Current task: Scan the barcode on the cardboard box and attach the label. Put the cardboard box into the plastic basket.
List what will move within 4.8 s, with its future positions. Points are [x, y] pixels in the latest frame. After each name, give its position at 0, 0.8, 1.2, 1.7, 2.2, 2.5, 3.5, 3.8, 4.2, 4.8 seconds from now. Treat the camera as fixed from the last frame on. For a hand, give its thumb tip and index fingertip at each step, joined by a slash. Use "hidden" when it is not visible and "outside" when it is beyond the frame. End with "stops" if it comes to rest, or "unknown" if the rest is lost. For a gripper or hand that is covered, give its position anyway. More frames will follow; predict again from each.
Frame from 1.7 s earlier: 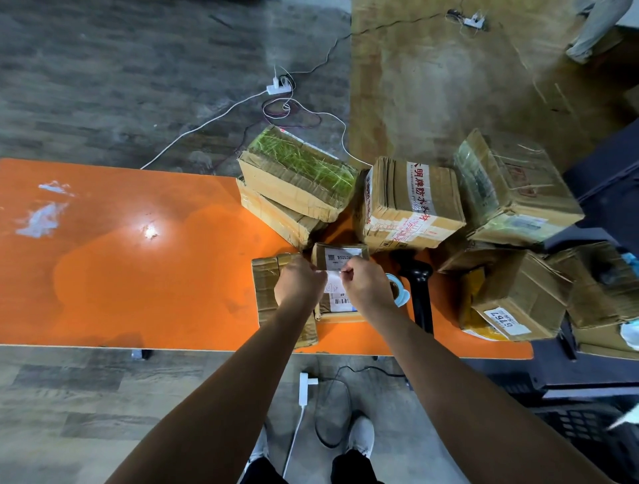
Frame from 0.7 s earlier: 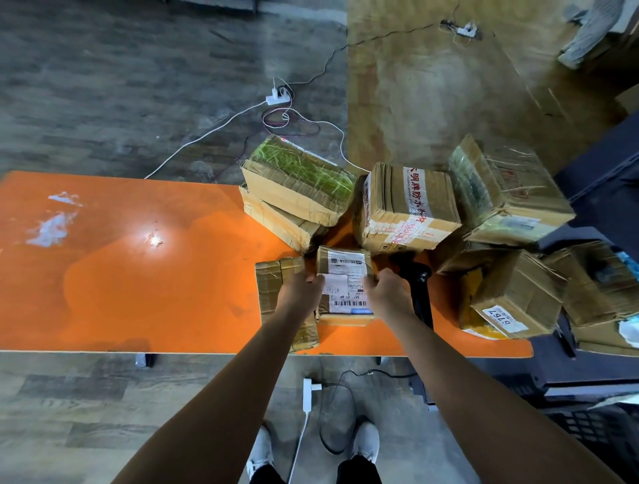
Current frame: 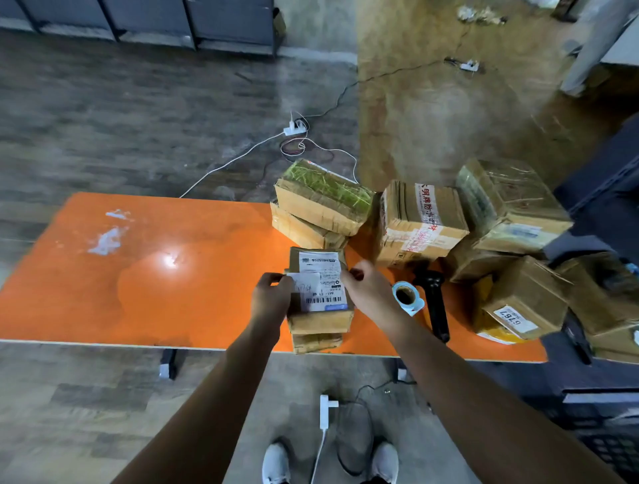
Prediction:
small cardboard box with large shipping label: [319, 289] [353, 293] [344, 284] [306, 285] [373, 285] [490, 378] hidden outside outside outside
blue label roll: [406, 297] [397, 301] [401, 294] [357, 293] stops
small white label: [304, 283] [340, 289] [333, 282] [286, 282] [352, 286] [497, 398] hidden hidden outside outside
left hand: [289, 281]/[291, 280] [333, 286]/[328, 291] [325, 276]/[324, 283] [275, 279]/[277, 285] [340, 279]/[341, 281] [497, 422]/[485, 395] unknown
right hand: [342, 270]/[347, 279] [398, 278]/[394, 284] [401, 293]/[401, 287] [356, 300]/[356, 288] [410, 282]/[402, 284] [573, 428]/[565, 421] unknown

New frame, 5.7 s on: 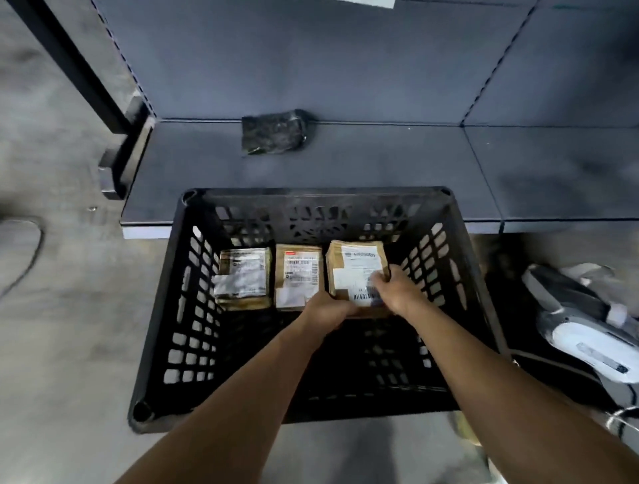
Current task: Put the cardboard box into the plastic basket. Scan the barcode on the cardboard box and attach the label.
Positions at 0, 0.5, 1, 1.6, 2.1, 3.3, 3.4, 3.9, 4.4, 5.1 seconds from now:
small cardboard box with large shipping label: [358, 275] [351, 274] [344, 272] stops
left hand: [368, 314]/[358, 306] [364, 304]/[348, 295] unknown
right hand: [373, 273]/[380, 274] [357, 289]/[370, 265] unknown

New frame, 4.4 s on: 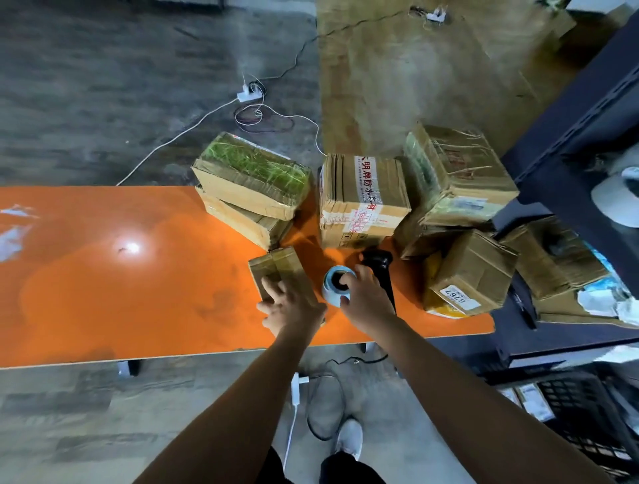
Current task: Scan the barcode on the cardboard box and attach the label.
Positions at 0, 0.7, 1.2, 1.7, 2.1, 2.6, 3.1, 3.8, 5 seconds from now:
oblong taped cardboard box: [286, 286] [280, 289] [280, 296] [282, 294] [263, 298] [272, 292] stops
black barcode scanner: [380, 271] [380, 271] [380, 271] [380, 271] [380, 271] [380, 271] [387, 277] [297, 314] [393, 294]
left hand: [324, 304]/[279, 282] [289, 303]/[278, 294] [266, 301]/[279, 302] [273, 314]/[249, 290] [272, 321]/[262, 277] [297, 314]/[280, 281] [275, 312]/[263, 279] [252, 331]/[255, 297] [303, 313]/[298, 288]
right hand: [343, 296]/[342, 281] [299, 288]/[296, 283] [298, 292]/[305, 271] [301, 304]/[309, 286] [304, 285]/[302, 280] [387, 285]/[396, 275] [376, 288]/[388, 284] [296, 311]/[302, 329] [378, 304]/[385, 303]

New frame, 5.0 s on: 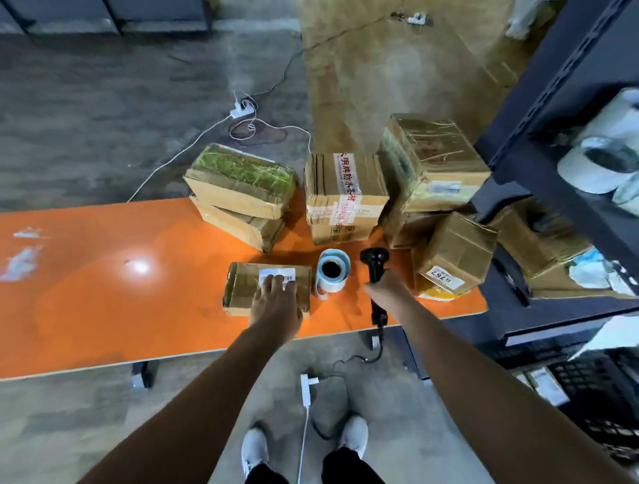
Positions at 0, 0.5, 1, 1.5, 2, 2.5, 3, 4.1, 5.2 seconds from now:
blue label roll: [332, 270] [332, 270] [325, 265] [325, 271] [293, 288] [290, 291] [288, 294] [291, 294] [305, 290]
black barcode scanner: [376, 276] [370, 268] [362, 265] stops
left hand: [297, 304]/[292, 282] [292, 313]/[291, 290] [286, 318]/[293, 285] [291, 306]/[291, 281] [282, 286]/[285, 287] [276, 301]/[279, 291] [274, 304]/[277, 293] [277, 300]/[278, 282] [279, 271]/[282, 271]
right hand: [369, 290]/[374, 289] [366, 264]/[372, 261] [309, 263]/[326, 248] [331, 273]/[330, 249] [307, 294]/[303, 264] [293, 286]/[301, 268] [296, 285]/[296, 274] [295, 281]/[297, 279] [308, 288]/[303, 264]

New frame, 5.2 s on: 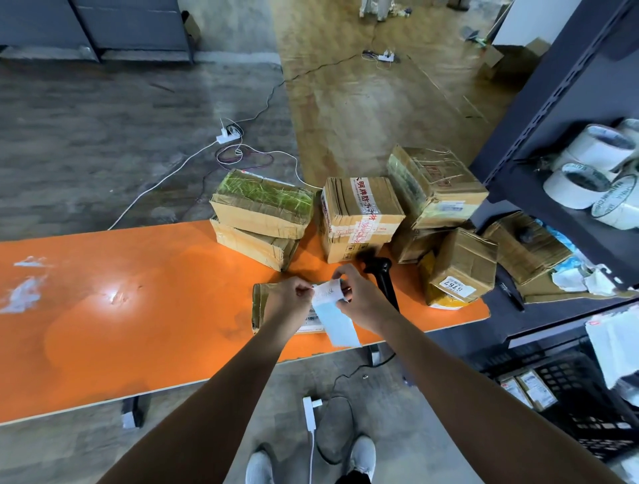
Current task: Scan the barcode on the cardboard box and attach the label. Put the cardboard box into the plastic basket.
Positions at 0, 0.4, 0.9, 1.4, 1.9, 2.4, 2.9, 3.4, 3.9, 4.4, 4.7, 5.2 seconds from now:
oblong taped cardboard box: [291, 306] [291, 306] [291, 306] [291, 306] [291, 306] [291, 306] [291, 306] [291, 306] [289, 304] [287, 307] [347, 315] outside
blue label roll: [334, 304] [355, 294] [353, 298] [355, 293] stops
small white label: [326, 292] [332, 289] [322, 301] [310, 298] [297, 295] [282, 281] [273, 286] [271, 289] [269, 289] [265, 287] [318, 285] outside
left hand: [310, 287]/[312, 288] [315, 288]/[319, 288] [302, 308]/[307, 302] [292, 298]/[298, 299] [275, 292]/[286, 291] [263, 278]/[272, 273] [257, 286]/[248, 266] [258, 289]/[248, 278] [255, 289]/[253, 298] [265, 319]/[254, 297] [317, 322]/[304, 294] outside
right hand: [338, 302]/[333, 280] [358, 292]/[347, 264] [353, 303]/[352, 283] [323, 288]/[324, 288] [309, 286]/[311, 294] [295, 270]/[296, 278] [284, 273]/[286, 281] [278, 277]/[284, 281] [313, 282]/[328, 273] [319, 304]/[347, 294] [372, 316]/[400, 304] outside

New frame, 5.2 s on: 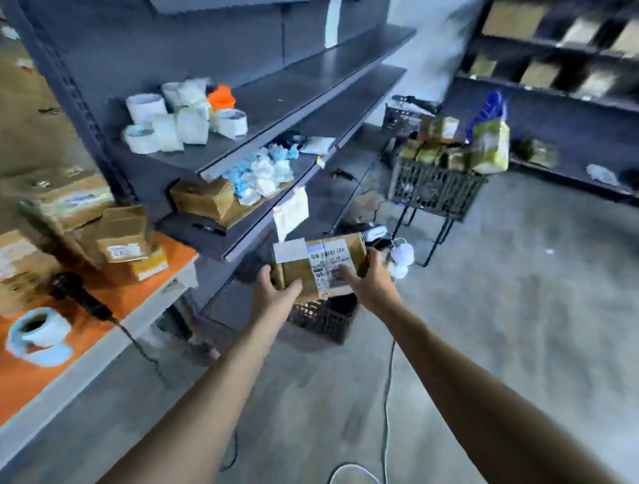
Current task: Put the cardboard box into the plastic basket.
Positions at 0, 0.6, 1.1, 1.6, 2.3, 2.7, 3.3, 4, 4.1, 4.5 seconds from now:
oblong taped cardboard box: [319, 267] [425, 232] [381, 183] [351, 211] [339, 298] [332, 307] stops
small white label: [291, 250] [405, 216] [364, 175] [337, 211] [329, 303] [321, 314] hidden hidden hidden hidden
left hand: [298, 279]/[282, 268] [410, 237]/[402, 228] [379, 190]/[365, 183] [357, 220]/[343, 221] [342, 301]/[338, 305] [338, 309]/[331, 315] [358, 265]/[338, 276] [407, 238]/[367, 232] [405, 253]/[362, 248] [346, 292]/[283, 302]
right hand: [339, 266]/[360, 251] [439, 233]/[455, 221] [394, 184]/[397, 170] [361, 207]/[350, 200] [339, 291]/[338, 290] [334, 301]/[335, 300] [349, 256]/[343, 250] [386, 218]/[363, 194] [384, 229]/[359, 202] [328, 271]/[296, 231]

